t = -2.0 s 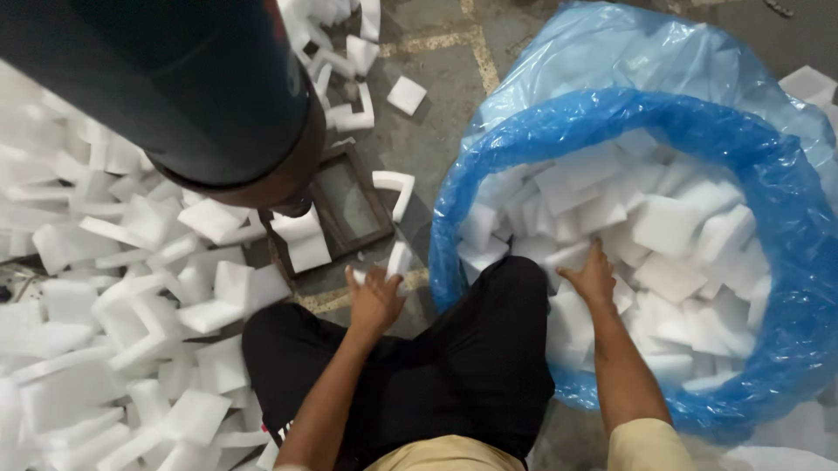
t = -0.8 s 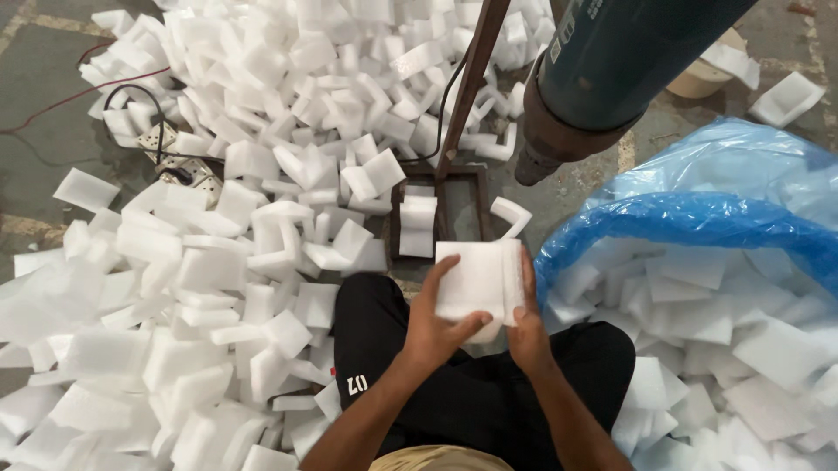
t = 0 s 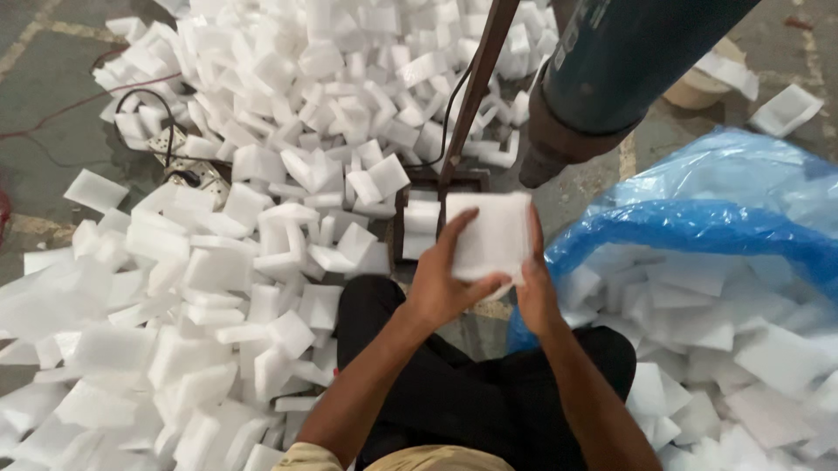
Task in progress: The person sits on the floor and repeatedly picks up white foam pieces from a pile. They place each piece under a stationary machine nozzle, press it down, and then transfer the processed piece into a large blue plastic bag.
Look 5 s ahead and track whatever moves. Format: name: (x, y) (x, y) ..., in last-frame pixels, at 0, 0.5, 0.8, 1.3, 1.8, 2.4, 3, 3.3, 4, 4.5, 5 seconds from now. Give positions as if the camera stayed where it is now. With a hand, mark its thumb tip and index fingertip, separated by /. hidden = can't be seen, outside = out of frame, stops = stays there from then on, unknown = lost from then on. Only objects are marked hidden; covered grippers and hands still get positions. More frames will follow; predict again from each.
L-shaped white foam piece: (482, 238) (485, 280) (480, 270) (490, 150) (493, 275) hidden hidden hidden hidden hidden hidden
flat white foam square: (522, 235) (518, 285) (518, 289) (533, 177) (517, 280) hidden hidden hidden hidden hidden hidden
L-shaped white foam piece: hidden hidden hidden hidden hidden hidden hidden hidden (386, 240) (476, 285) (492, 250)
flat white foam square: hidden hidden hidden hidden hidden hidden (681, 371) (585, 324) (523, 322) (511, 281) (541, 233)
left hand: (504, 282)/(473, 211) (486, 325)/(466, 266) (491, 276)/(463, 239) (488, 122)/(462, 102) (487, 261)/(467, 235) (369, 261)/(345, 232) (356, 265)/(340, 260) (362, 268)/(338, 258) (377, 269)/(380, 237) (477, 316)/(450, 271) (501, 252)/(474, 204)
right hand: (529, 260)/(531, 210) (500, 336)/(534, 254) (526, 307)/(521, 256) (561, 158)/(526, 143) (493, 316)/(524, 260) (658, 348)/(683, 338) (666, 378)/(698, 383) (583, 342)/(600, 328) (521, 344)/(530, 316) (523, 308)/(521, 264) (568, 259)/(532, 254)

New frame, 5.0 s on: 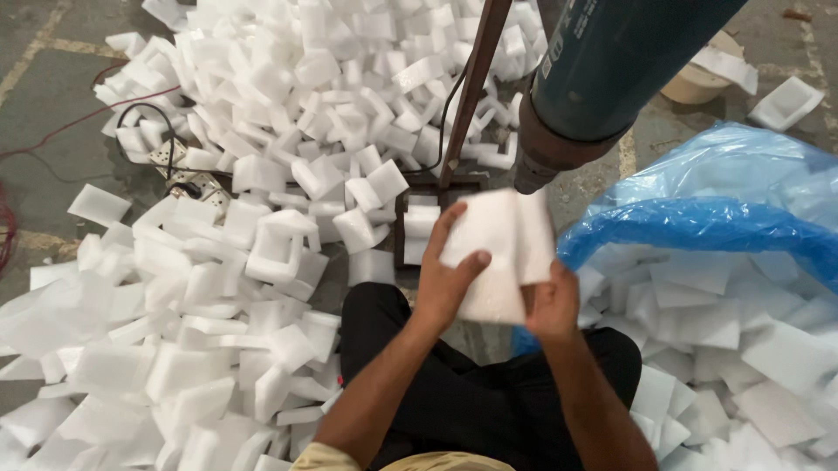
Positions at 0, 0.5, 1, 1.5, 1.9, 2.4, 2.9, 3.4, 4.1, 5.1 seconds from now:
L-shaped white foam piece: (482, 256) (484, 255) (487, 291) (490, 233) (486, 161) (488, 299) hidden hidden hidden hidden
flat white foam square: (534, 238) (516, 250) (523, 295) (530, 241) (526, 180) (512, 296) hidden hidden hidden hidden
L-shaped white foam piece: hidden hidden hidden hidden hidden hidden hidden (399, 255) (497, 288) (488, 228)
flat white foam square: hidden hidden hidden hidden hidden hidden hidden (666, 350) (533, 285) (525, 226)
left hand: (490, 259)/(464, 211) (495, 288)/(458, 226) (488, 344)/(465, 275) (491, 217)/(464, 191) (490, 131)/(462, 111) (484, 287)/(452, 254) (311, 265)/(284, 235) (398, 266)/(383, 241) (515, 328)/(464, 259) (506, 260)/(466, 196)
right hand: (563, 264)/(525, 259) (521, 283)/(524, 233) (505, 343)/(535, 260) (550, 245)/(519, 226) (549, 172)/(513, 157) (508, 314)/(514, 277) (767, 344)/(767, 337) (658, 346)/(701, 345) (541, 313)/(540, 266) (523, 265)/(531, 213)

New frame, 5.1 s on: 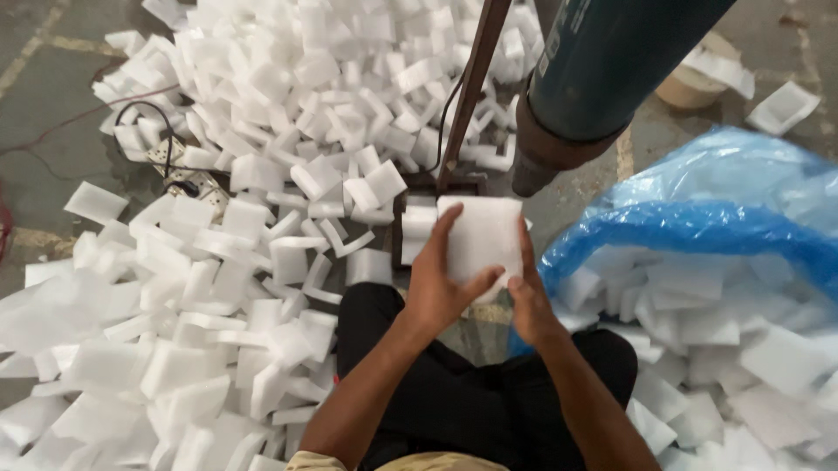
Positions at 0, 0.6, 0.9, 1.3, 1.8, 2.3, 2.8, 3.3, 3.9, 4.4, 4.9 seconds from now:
L-shaped white foam piece: (478, 241) (463, 276) (490, 227) (489, 200) (496, 327) hidden hidden hidden hidden hidden hidden
flat white foam square: (515, 239) (501, 288) (530, 237) (527, 211) (522, 325) hidden hidden hidden hidden hidden hidden
L-shaped white foam piece: (369, 267) (369, 267) (369, 267) (369, 267) (369, 267) (369, 267) (385, 257) (462, 289) (479, 304) (500, 220) (487, 292)
flat white foam square: hidden hidden hidden hidden hidden hidden (658, 411) (517, 290) (518, 298) (545, 215) (524, 297)
left hand: (495, 274)/(456, 209) (468, 282)/(436, 228) (483, 202)/(464, 162) (481, 175)/(466, 139) (471, 312)/(469, 282) (383, 266)/(379, 243) (385, 268)/(366, 264) (447, 294)/(430, 261) (497, 326)/(457, 268) (509, 215)/(477, 167) (503, 332)/(467, 249)
right hand: (513, 280)/(521, 226) (504, 320)/(517, 257) (552, 239)/(514, 228) (549, 234)/(525, 209) (503, 353)/(523, 310) (742, 369)/(739, 362) (644, 409)/(665, 406) (515, 318)/(527, 290) (527, 319)/(527, 274) (568, 223)/(528, 204) (510, 340)/(535, 262)

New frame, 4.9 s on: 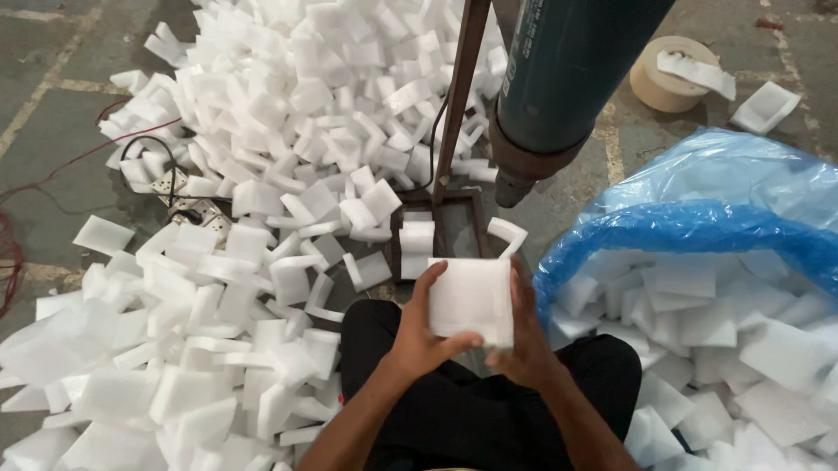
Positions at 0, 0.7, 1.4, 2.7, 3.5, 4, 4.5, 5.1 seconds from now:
L-shaped white foam piece: (466, 301) (471, 222) (465, 267) hidden hidden hidden hidden hidden
flat white foam square: (503, 304) (508, 226) (495, 271) hidden hidden hidden hidden hidden
L-shaped white foam piece: hidden hidden hidden (410, 293) (455, 301) (468, 250) (475, 319) (474, 208)
flat white foam square: hidden hidden hidden (681, 350) (507, 282) (510, 241) (510, 321) (512, 226)
left hand: (483, 341)/(445, 259) (455, 207)/(445, 190) (458, 263)/(448, 244) (407, 314)/(396, 281) (468, 301)/(446, 258) (478, 260)/(449, 212) (479, 367)/(447, 284) (454, 181)/(444, 163)
right hand: (491, 348)/(512, 268) (530, 227)/(498, 211) (485, 302)/(510, 250) (661, 366)/(676, 347) (535, 298)/(501, 273) (523, 243)/(497, 222) (493, 371)/(521, 284) (536, 215)/(495, 197)

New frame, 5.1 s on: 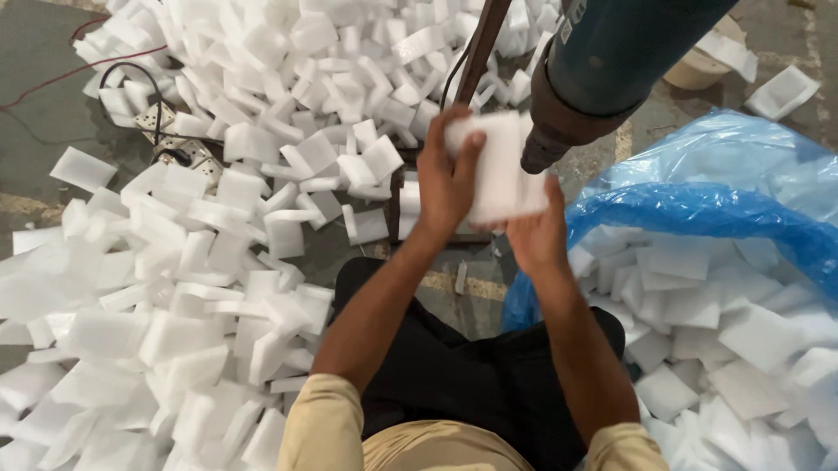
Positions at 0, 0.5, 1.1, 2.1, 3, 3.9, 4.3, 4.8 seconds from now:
L-shaped white foam piece: (494, 166) (495, 231) hidden hidden hidden hidden hidden hidden
flat white foam square: (530, 187) (525, 234) hidden hidden hidden hidden hidden hidden
L-shaped white foam piece: hidden hidden hidden (465, 267) (490, 193) (470, 267) (495, 164) (476, 233)
flat white foam square: hidden hidden hidden (514, 270) (539, 189) (509, 278) (537, 180) (505, 239)
left hand: (479, 134)/(469, 114) (481, 220)/(475, 199) (337, 276)/(320, 271) (446, 275)/(435, 241) (497, 194)/(476, 146) (470, 270)/(440, 214) (474, 139)/(457, 98) (454, 230)/(449, 197)
right hand: (555, 178)/(513, 158) (519, 254)/(535, 215) (656, 361)/(704, 348) (500, 295)/(517, 254) (563, 196)/(519, 175) (509, 309)/(514, 249) (564, 171)/(513, 154) (498, 265)/(519, 224)

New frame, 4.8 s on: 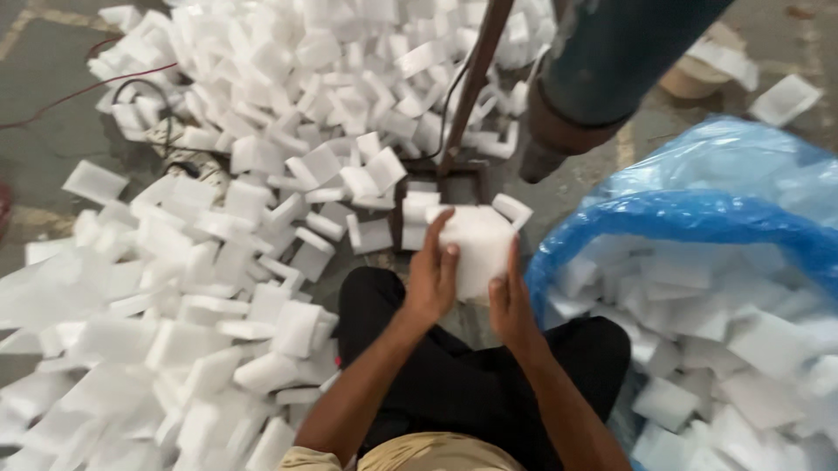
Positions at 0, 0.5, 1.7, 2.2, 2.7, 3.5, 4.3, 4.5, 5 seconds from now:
blue plastic bag of foam pieces: (700, 301) (700, 301) (779, 335) (804, 419) (733, 338) stops
L-shaped white foam piece: hidden hidden hidden hidden hidden (478, 309) (476, 270) (489, 217) (475, 282)
flat white foam square: hidden hidden hidden hidden hidden (515, 326) (526, 260) (544, 213) (509, 280)
left hand: (452, 245)/(448, 212) (390, 298)/(378, 273) unknown
right hand: (496, 281)/(518, 240) (698, 350)/(716, 349) outside outside (737, 398)/(805, 398) (532, 310)/(522, 275) (556, 283)/(511, 262) (577, 224)/(527, 199) (518, 324)/(523, 261)

